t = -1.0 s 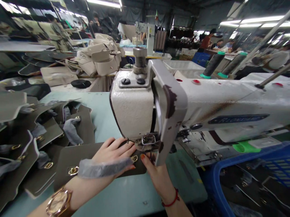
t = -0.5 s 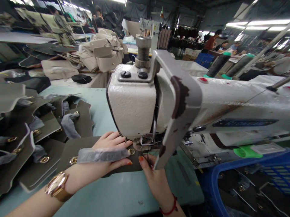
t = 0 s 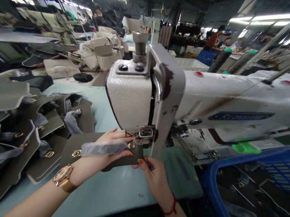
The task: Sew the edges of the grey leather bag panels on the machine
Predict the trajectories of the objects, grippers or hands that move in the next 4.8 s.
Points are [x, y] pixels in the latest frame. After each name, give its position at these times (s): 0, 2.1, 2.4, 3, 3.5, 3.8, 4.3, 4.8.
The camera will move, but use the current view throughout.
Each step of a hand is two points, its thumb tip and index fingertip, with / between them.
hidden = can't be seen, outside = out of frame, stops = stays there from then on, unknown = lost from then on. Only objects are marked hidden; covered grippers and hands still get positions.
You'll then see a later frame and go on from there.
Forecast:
grey leather bag panel with wrapped handle: [102, 152] [108, 148] [99, 145] [102, 144] [108, 145] [108, 145] [109, 143] [111, 143]
small metal thread snips: [149, 165] hidden hidden hidden hidden hidden hidden [150, 157]
right hand: [140, 158]/[135, 168] [140, 143]/[141, 162] [140, 143]/[140, 161] [142, 143]/[142, 159] [141, 143]/[142, 158] [142, 143]/[142, 156] [142, 144]/[144, 159] [142, 150]/[139, 160]

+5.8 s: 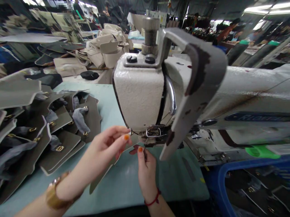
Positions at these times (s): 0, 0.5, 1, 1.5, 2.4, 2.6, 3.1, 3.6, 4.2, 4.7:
grey leather bag panel with wrapped handle: [116, 156] [115, 151] [124, 167] [140, 178] [142, 180] [141, 175] [140, 168] [139, 160] [137, 155] [134, 150]
small metal thread snips: [145, 156] [140, 149] [145, 153] [154, 149] [158, 182] [158, 180] [157, 168] [155, 154] [159, 149] [158, 149]
right hand: [141, 148]/[133, 155] [133, 142]/[130, 150] [137, 147]/[140, 159] [144, 150]/[146, 156] [145, 175]/[146, 187] [145, 175]/[143, 185] [144, 163]/[142, 171] [143, 149]/[141, 156] [149, 142]/[149, 154] [148, 143]/[148, 156]

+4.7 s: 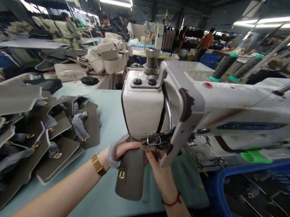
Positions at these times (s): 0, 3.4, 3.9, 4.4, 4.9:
grey leather bag panel with wrapped handle: [134, 156] hidden [127, 145] [135, 153] [134, 155]
small metal thread snips: [157, 155] hidden hidden hidden [153, 164]

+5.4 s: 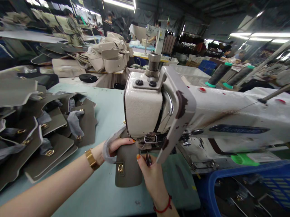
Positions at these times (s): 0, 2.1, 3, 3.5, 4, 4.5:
grey leather bag panel with wrapped handle: [129, 151] [135, 161] [135, 154] [133, 150] [128, 144] [128, 146]
small metal thread snips: [149, 160] [157, 150] [154, 154] [153, 155] [150, 158] [152, 166]
left hand: [136, 141]/[140, 136] [140, 151]/[140, 146] [138, 144]/[140, 136] unknown
right hand: [139, 155]/[137, 163] [149, 153]/[153, 160] unknown

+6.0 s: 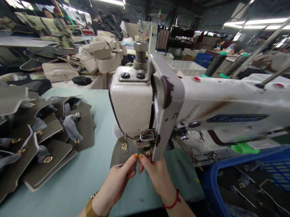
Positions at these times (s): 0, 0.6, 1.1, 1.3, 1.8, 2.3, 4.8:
grey leather bag panel with wrapped handle: [127, 145] [124, 142] [123, 138] [121, 140] [118, 141] [117, 143] [113, 143]
small metal thread snips: [150, 157] [152, 153] [150, 162] [151, 162] [153, 160] [143, 154] [150, 152]
left hand: [136, 155]/[133, 171] [137, 144]/[127, 156] [136, 142]/[128, 156] [135, 143]/[133, 160] [105, 170]/[104, 160] [125, 154]/[132, 139] unknown
right hand: [141, 154]/[142, 167] [140, 150]/[139, 160] [139, 160]/[136, 165] [139, 159]/[137, 168] [145, 152]/[140, 162] [136, 147]/[139, 160] [140, 146]/[133, 157]

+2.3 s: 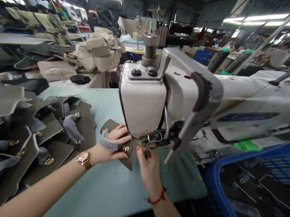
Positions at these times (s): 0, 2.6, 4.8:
grey leather bag panel with wrapped handle: [120, 143] [116, 143] [119, 179]
small metal thread snips: [147, 154] [154, 152] [161, 161]
right hand: [139, 147]/[143, 160] [144, 146]/[137, 157] [152, 155]/[152, 168]

